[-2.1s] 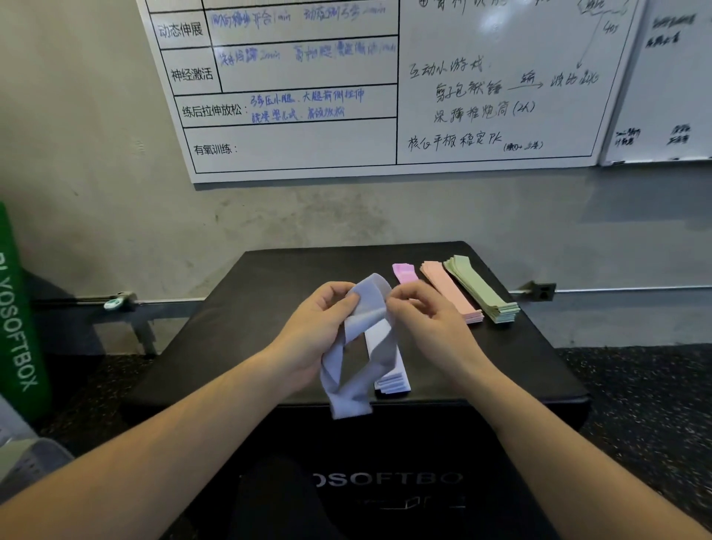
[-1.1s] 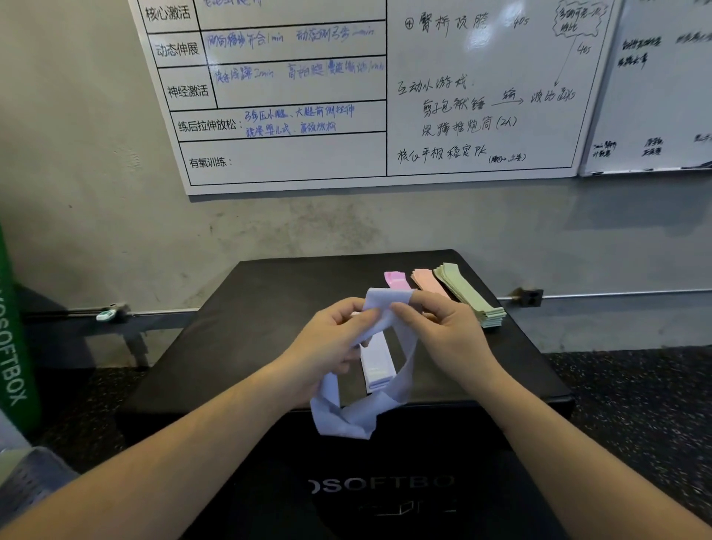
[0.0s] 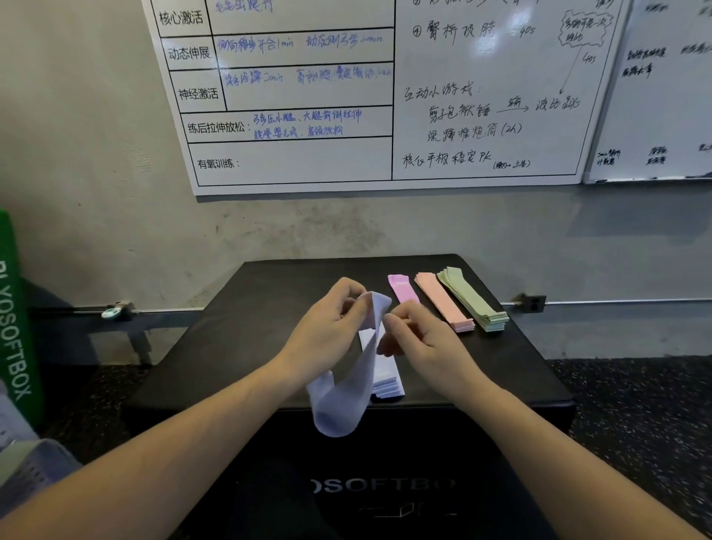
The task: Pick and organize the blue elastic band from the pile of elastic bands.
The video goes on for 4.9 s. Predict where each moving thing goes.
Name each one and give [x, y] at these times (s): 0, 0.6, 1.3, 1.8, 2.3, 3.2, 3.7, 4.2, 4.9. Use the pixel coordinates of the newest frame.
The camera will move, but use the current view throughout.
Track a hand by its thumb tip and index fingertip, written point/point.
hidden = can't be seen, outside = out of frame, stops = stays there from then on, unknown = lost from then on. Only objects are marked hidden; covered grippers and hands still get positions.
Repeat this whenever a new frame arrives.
light blue elastic band: [354, 373] [395, 342] [390, 357] [383, 362] [375, 358] [370, 324] [378, 328] [379, 344] [378, 342]
stack of light blue elastic bands: [385, 373] [385, 373] [385, 373] [385, 373] [385, 373] [385, 373] [385, 373] [385, 373] [396, 310]
left hand: [367, 295]/[370, 307] [390, 305]/[399, 325] [381, 313]/[392, 309] [356, 299]/[364, 303] [344, 289]/[350, 293] [350, 293]/[343, 283] [363, 297]/[358, 293] [367, 310]/[362, 304] [367, 315]/[367, 309]
right hand: [384, 320]/[383, 328] [412, 291]/[411, 295] [411, 332]/[393, 344] [396, 403]/[397, 380] [399, 389]/[389, 393] [402, 385]/[383, 361] [397, 368]/[388, 362] [386, 391]/[380, 385] [389, 395]/[377, 380]

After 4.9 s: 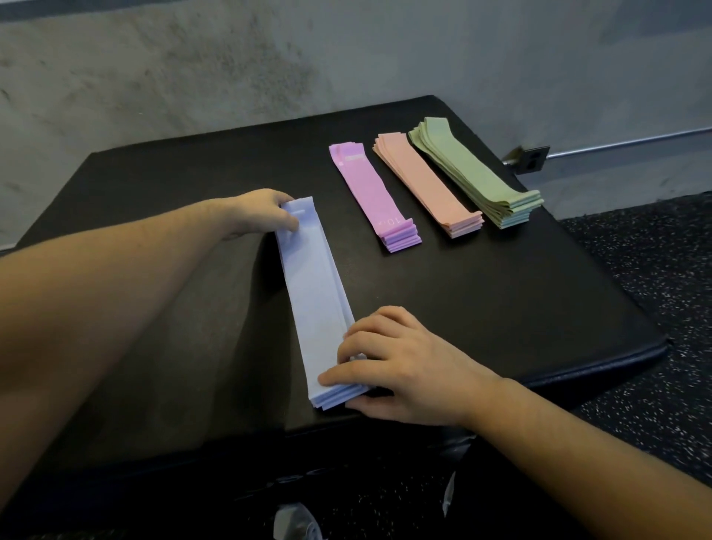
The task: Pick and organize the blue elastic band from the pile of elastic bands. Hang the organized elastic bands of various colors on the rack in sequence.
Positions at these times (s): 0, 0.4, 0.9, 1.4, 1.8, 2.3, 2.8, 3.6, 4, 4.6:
stack of light blue elastic bands: [318, 303] [316, 292] [314, 250] [316, 238] [309, 236] stops
left hand: [298, 227]/[297, 214] [298, 225]/[300, 208] [294, 191]/[294, 168] [289, 175]/[271, 158] [217, 199]/[214, 178] outside unknown
right hand: [348, 397]/[323, 371] [358, 376]/[317, 354] [357, 322]/[331, 303] [346, 309]/[331, 280] [291, 301]/[271, 255] outside outside outside unknown

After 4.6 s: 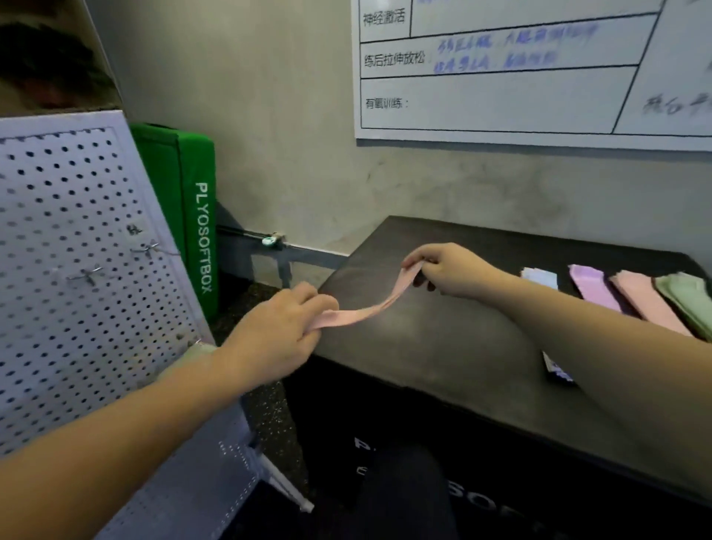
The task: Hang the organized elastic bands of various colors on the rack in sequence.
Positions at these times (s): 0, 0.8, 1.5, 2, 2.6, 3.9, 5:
peach elastic band: [369, 311] [465, 336] [491, 328] [629, 298] [694, 297] [706, 313] hidden
light blue elastic band: [316, 312] [439, 366] [427, 347] [427, 347] [427, 347] [427, 347] [463, 348]
left hand: [316, 328]/[333, 314] [464, 340]/[456, 342] [510, 278]/[512, 281] [608, 224]/[612, 217] [653, 233]/[659, 230] [632, 264]/[631, 258] [517, 300]/[516, 296]
right hand: [431, 266]/[403, 270] [492, 301]/[482, 286] [517, 289]/[523, 262] [624, 319]/[622, 306] outside [700, 346]/[681, 339] [557, 322]/[553, 321]

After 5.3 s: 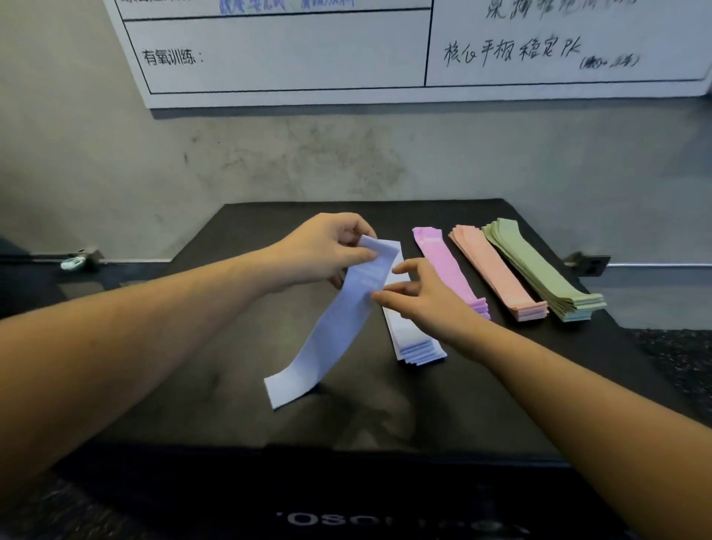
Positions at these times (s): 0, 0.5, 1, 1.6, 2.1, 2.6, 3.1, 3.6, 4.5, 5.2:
light blue elastic band: [337, 328] [386, 248] [419, 261] [415, 262] [402, 291] [411, 280] hidden hidden hidden hidden
light blue elastic band: hidden hidden hidden hidden hidden hidden hidden outside outside [65, 413]
left hand: [372, 252]/[373, 248] [372, 144]/[366, 140] [374, 171]/[370, 169] [379, 201]/[379, 199] [381, 242]/[379, 237] [361, 252]/[354, 249] [137, 408]/[137, 389] outside outside outside
right hand: [371, 294]/[387, 276] [397, 295]/[400, 297] [468, 324]/[447, 316] [447, 319]/[439, 317] [418, 335]/[413, 335] [397, 313]/[392, 312] [200, 370]/[192, 349] outside outside [112, 365]/[61, 363]

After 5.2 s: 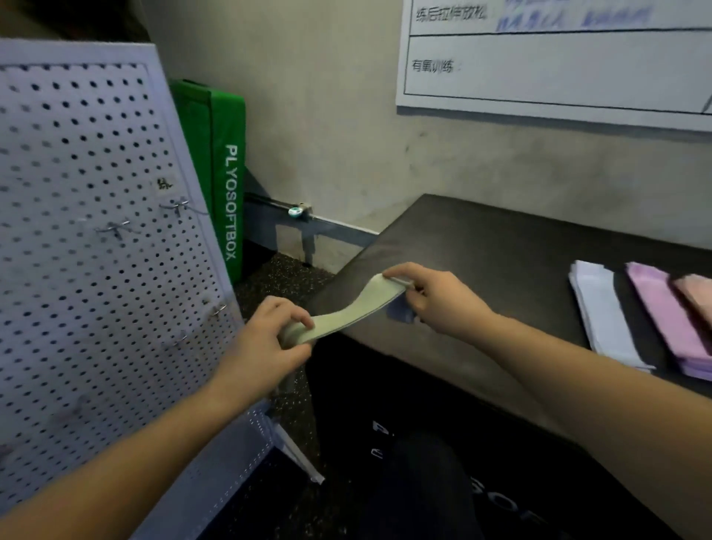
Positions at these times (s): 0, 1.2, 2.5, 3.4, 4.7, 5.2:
green elastic band: [350, 312] [518, 313] outside outside hidden hidden
light blue elastic band: [392, 307] [514, 329] hidden hidden [470, 339] [510, 338]
left hand: [310, 347]/[313, 330] [508, 332]/[495, 313] outside outside [532, 305]/[527, 296] [549, 303]/[549, 299]
right hand: [415, 289]/[386, 277] [548, 305]/[538, 291] outside outside [650, 328]/[640, 327] [592, 307]/[586, 324]

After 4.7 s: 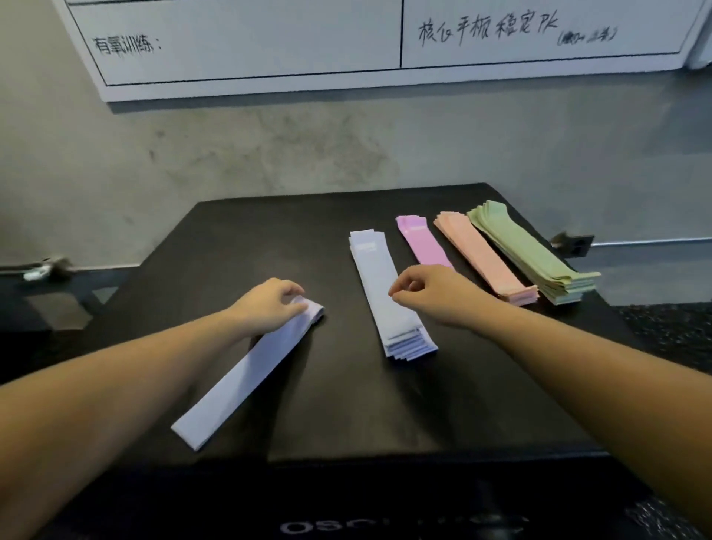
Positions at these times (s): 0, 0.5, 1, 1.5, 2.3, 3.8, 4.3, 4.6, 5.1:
light blue elastic band: [254, 373] [279, 361] [344, 321] [382, 246] [381, 271] hidden hidden hidden hidden
stack of green elastic bands: [528, 253] [528, 253] [528, 253] [528, 253] [528, 253] [529, 253] [522, 260] [522, 256] [538, 235]
left hand: [305, 303]/[303, 292] [307, 300]/[305, 296] [358, 245]/[360, 256] [348, 147]/[349, 151] [358, 220]/[357, 216] [507, 203]/[496, 193] [505, 223]/[495, 209] [497, 219]/[493, 206] [511, 184]/[534, 175]
right hand: [394, 290]/[388, 291] [340, 291]/[348, 308] [371, 253]/[361, 251] [384, 279]/[381, 273] [395, 300]/[400, 297] [544, 255]/[555, 252] [540, 267]/[544, 259] [542, 267]/[545, 259] [546, 269]/[552, 272]

